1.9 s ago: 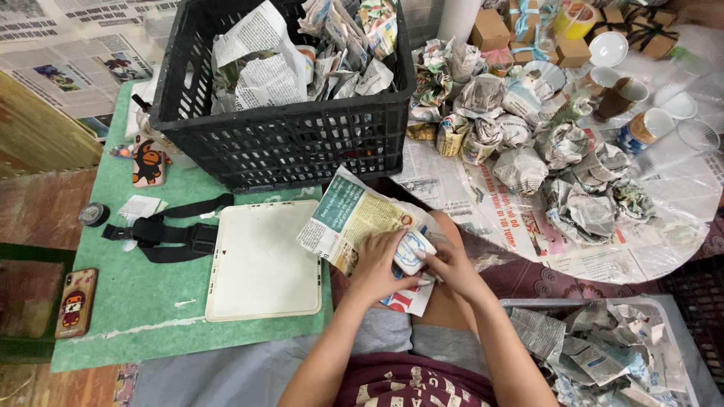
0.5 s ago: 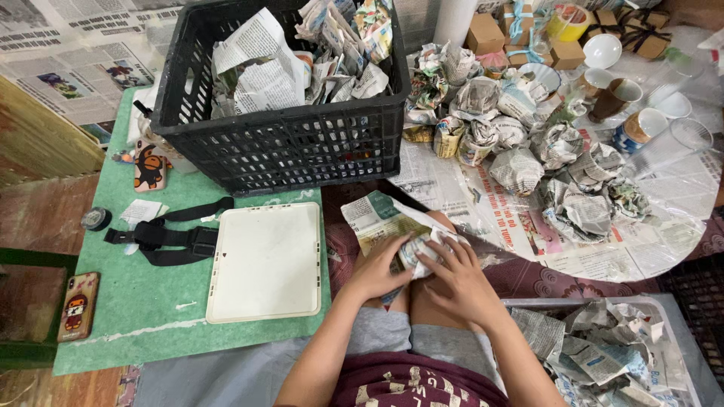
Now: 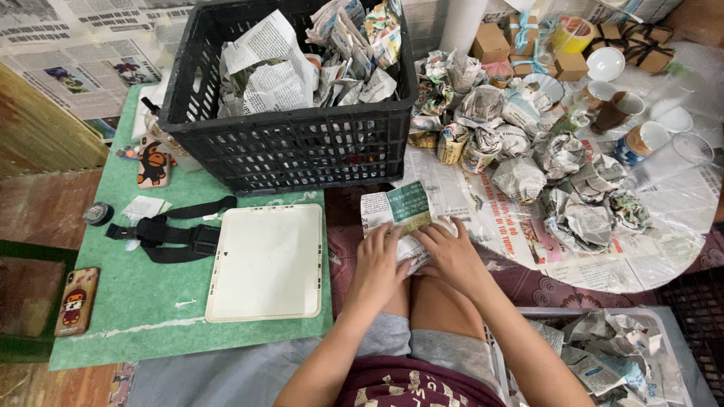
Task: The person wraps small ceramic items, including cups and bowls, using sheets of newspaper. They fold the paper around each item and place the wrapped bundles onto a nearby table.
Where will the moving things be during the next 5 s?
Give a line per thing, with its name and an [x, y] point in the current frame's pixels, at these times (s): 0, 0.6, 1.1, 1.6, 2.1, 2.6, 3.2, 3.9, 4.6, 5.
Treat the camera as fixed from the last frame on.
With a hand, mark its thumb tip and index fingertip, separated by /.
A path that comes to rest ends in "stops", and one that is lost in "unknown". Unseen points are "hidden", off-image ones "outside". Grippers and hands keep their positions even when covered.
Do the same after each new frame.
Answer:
newspaper sheet with green panel: [403, 220] [410, 234] [408, 236] [405, 245] [402, 235] [396, 232] [413, 240] [421, 251] [435, 232] [430, 239]
left hand: [412, 266]/[400, 229] [412, 275]/[406, 234] [417, 276]/[407, 232] [412, 256]/[403, 234] [411, 235]/[409, 225] [392, 247]/[370, 231] [414, 232]/[402, 218] [428, 255]/[414, 233] [412, 231]/[424, 219] [421, 233]/[422, 218]
right hand: [424, 273]/[415, 232] [424, 277]/[418, 233] [422, 277]/[416, 235] [415, 279]/[414, 235] [410, 263]/[418, 218] [409, 258]/[420, 223] [415, 265]/[425, 230] [424, 276]/[436, 234] [432, 260]/[440, 244] [430, 271]/[428, 261]

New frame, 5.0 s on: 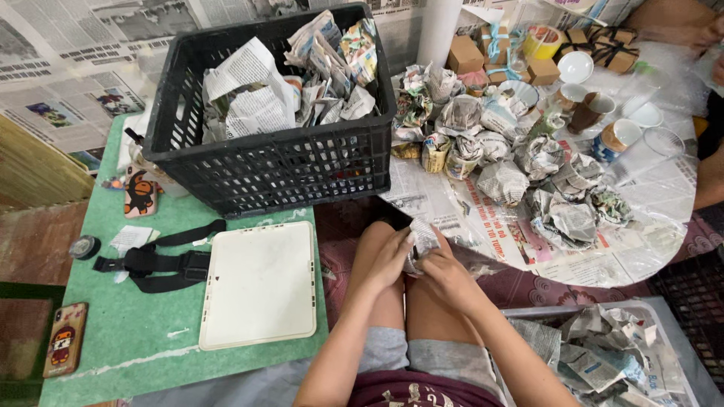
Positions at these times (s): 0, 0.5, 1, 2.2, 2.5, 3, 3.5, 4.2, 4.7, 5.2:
newspaper sheet with green panel: [421, 245] [411, 244] [408, 250] [410, 253] [409, 251] [412, 251] [407, 251] [446, 251] [563, 218] [561, 212]
left hand: [411, 239]/[411, 225] [407, 228]/[404, 225] [402, 235]/[406, 226] [404, 249]/[397, 228] [402, 248]/[396, 224] [401, 250]/[407, 230] [396, 241]/[401, 233] [439, 237]/[448, 229] [563, 200]/[559, 200] [561, 206]/[557, 184]
right hand: [422, 277]/[420, 267] [416, 279]/[415, 275] [415, 279]/[414, 270] [422, 248]/[405, 225] [417, 249]/[405, 226] [426, 246]/[414, 232] [417, 236]/[419, 223] [465, 237]/[460, 231] [590, 200]/[578, 212] [581, 198]/[571, 210]

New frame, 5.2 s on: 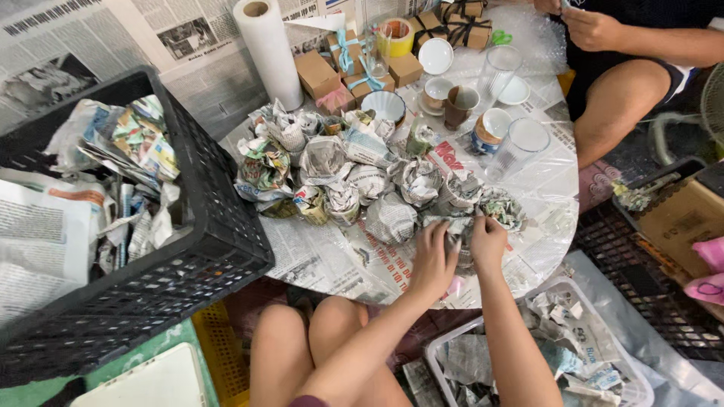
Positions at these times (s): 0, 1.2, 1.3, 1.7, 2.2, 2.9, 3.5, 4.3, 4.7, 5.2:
orange cup with white interior: [492, 124] [492, 124] [492, 124] [492, 124] [492, 124] [499, 128] [484, 106] [370, 263] stops
newspaper scrap with blue headline: [466, 358] [466, 358] [466, 358] [466, 358] [466, 358] [466, 358] [466, 358] [466, 358] [474, 352] [505, 342]
left hand: [456, 248]/[446, 223] [449, 260]/[447, 223] [451, 263]/[447, 224] [449, 265]/[443, 223] [451, 269]/[447, 232] [446, 278]/[442, 238] [411, 267]/[409, 250] [369, 283]/[348, 261] [407, 311]/[384, 285] [467, 383]/[470, 347]
right hand: [480, 216]/[475, 230] [460, 252]/[466, 217] [460, 263]/[467, 218] [457, 260]/[465, 221] [462, 229]/[464, 205] [478, 144]/[482, 143] [456, 141]/[465, 137] [382, 316]/[388, 305] [479, 364]/[520, 357] [530, 366]/[533, 371]

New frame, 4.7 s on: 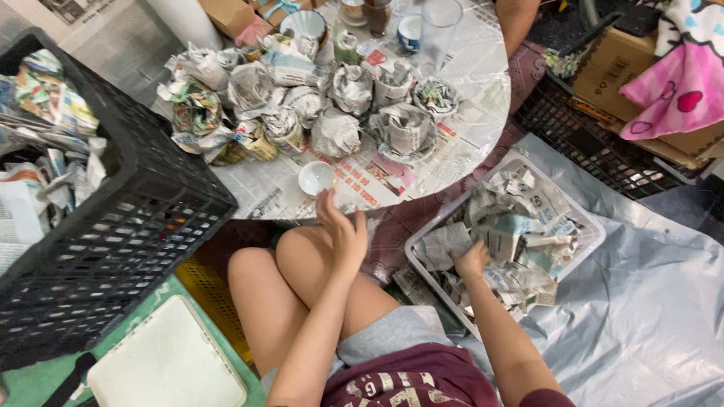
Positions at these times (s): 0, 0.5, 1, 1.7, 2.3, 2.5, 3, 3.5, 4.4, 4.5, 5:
newspaper scrap with blue headline: [445, 245] [466, 226] [419, 261] [482, 238] hidden hidden hidden hidden hidden hidden hidden
newspaper sheet with light blue stripe: hidden hidden hidden hidden [499, 238] [509, 231] [503, 241] [556, 239] [276, 329] [271, 337] [301, 309]
left hand: [359, 208]/[330, 190] [427, 255]/[423, 225] [363, 245]/[370, 237] [358, 245]/[352, 234] [429, 263]/[425, 250] [433, 275]/[424, 252] [445, 298]/[440, 276] [449, 280]/[441, 252] [246, 361]/[237, 328] [246, 349]/[234, 331] [239, 364]/[234, 347]
right hand: [447, 250]/[479, 233] [484, 233]/[488, 238] [439, 249]/[443, 230] [468, 257]/[464, 244] [500, 246]/[526, 251] [495, 248]/[536, 247] [537, 236]/[543, 240] [599, 238]/[581, 224] [328, 343]/[300, 295] [330, 319]/[303, 307] [347, 248]/[340, 243]

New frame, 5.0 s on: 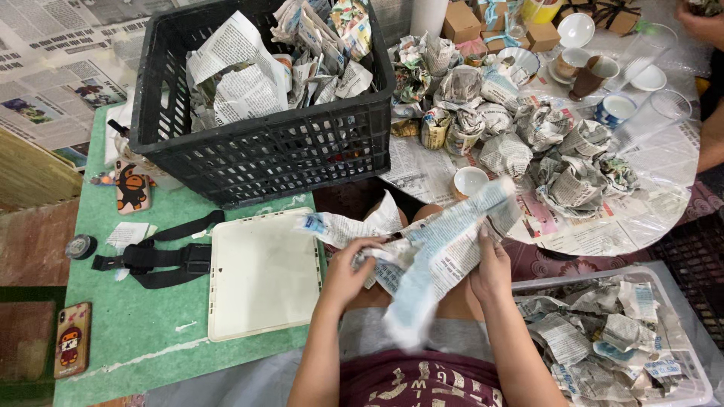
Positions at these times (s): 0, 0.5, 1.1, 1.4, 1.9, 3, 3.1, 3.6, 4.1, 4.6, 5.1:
orange cup with white interior: [469, 182] [469, 182] [469, 182] [469, 182] [469, 182] [426, 222] [431, 221] [415, 238] hidden hidden hidden
newspaper sheet with light blue stripe: [430, 254] [432, 262] [419, 255] [418, 245] [420, 233] [418, 248] [421, 253] [411, 267] [424, 247] [415, 253] [415, 229]
left hand: [375, 261]/[380, 246] [413, 273]/[405, 255] [441, 276]/[423, 241] [405, 254]/[385, 224] [460, 284]/[439, 233] [437, 278]/[428, 244] [422, 270]/[410, 243] [370, 249]/[364, 237] [413, 262]/[413, 238] [417, 253]/[428, 239] [424, 289]/[410, 229]
right hand: [485, 233]/[477, 227] [463, 226]/[477, 216] [464, 245]/[455, 242] [475, 243]/[471, 234] [475, 202]/[480, 186] [433, 247]/[436, 237] [439, 247]/[441, 236] [429, 261]/[429, 249] [450, 269]/[461, 228] [438, 290]/[445, 263] [430, 239]/[439, 226]

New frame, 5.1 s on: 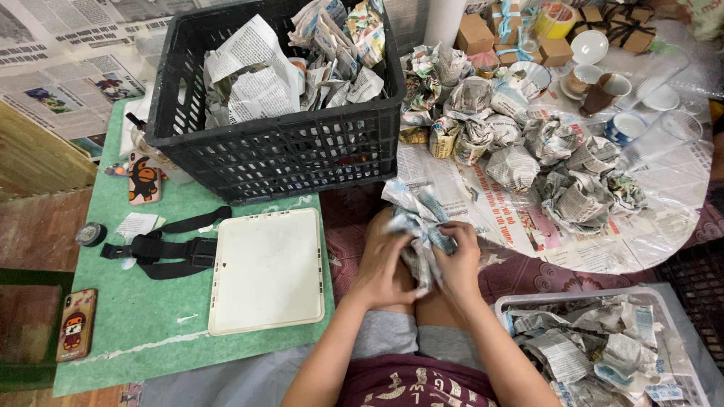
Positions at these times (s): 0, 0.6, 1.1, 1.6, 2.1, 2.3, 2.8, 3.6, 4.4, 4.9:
newspaper sheet with light blue stripe: [421, 235] [421, 224] [413, 223] [417, 248] [430, 252] [427, 252] [420, 250] [424, 250] [421, 249] [425, 244]
left hand: [427, 295]/[415, 234] [417, 256]/[415, 235] [408, 228]/[387, 205] [417, 264]/[424, 241] [415, 258]/[409, 225] [417, 259]/[422, 223] [415, 253]/[408, 225] [411, 247]/[408, 231] [413, 242]/[416, 222] [412, 245]/[411, 227]
right hand: [435, 246]/[444, 234] [428, 275]/[427, 250] [427, 271]/[420, 254] [426, 273]/[423, 259] [423, 284]/[443, 258] [441, 266]/[453, 251] [436, 255]/[437, 236] [426, 253]/[442, 233] [433, 246]/[433, 234] [425, 250]/[431, 227]

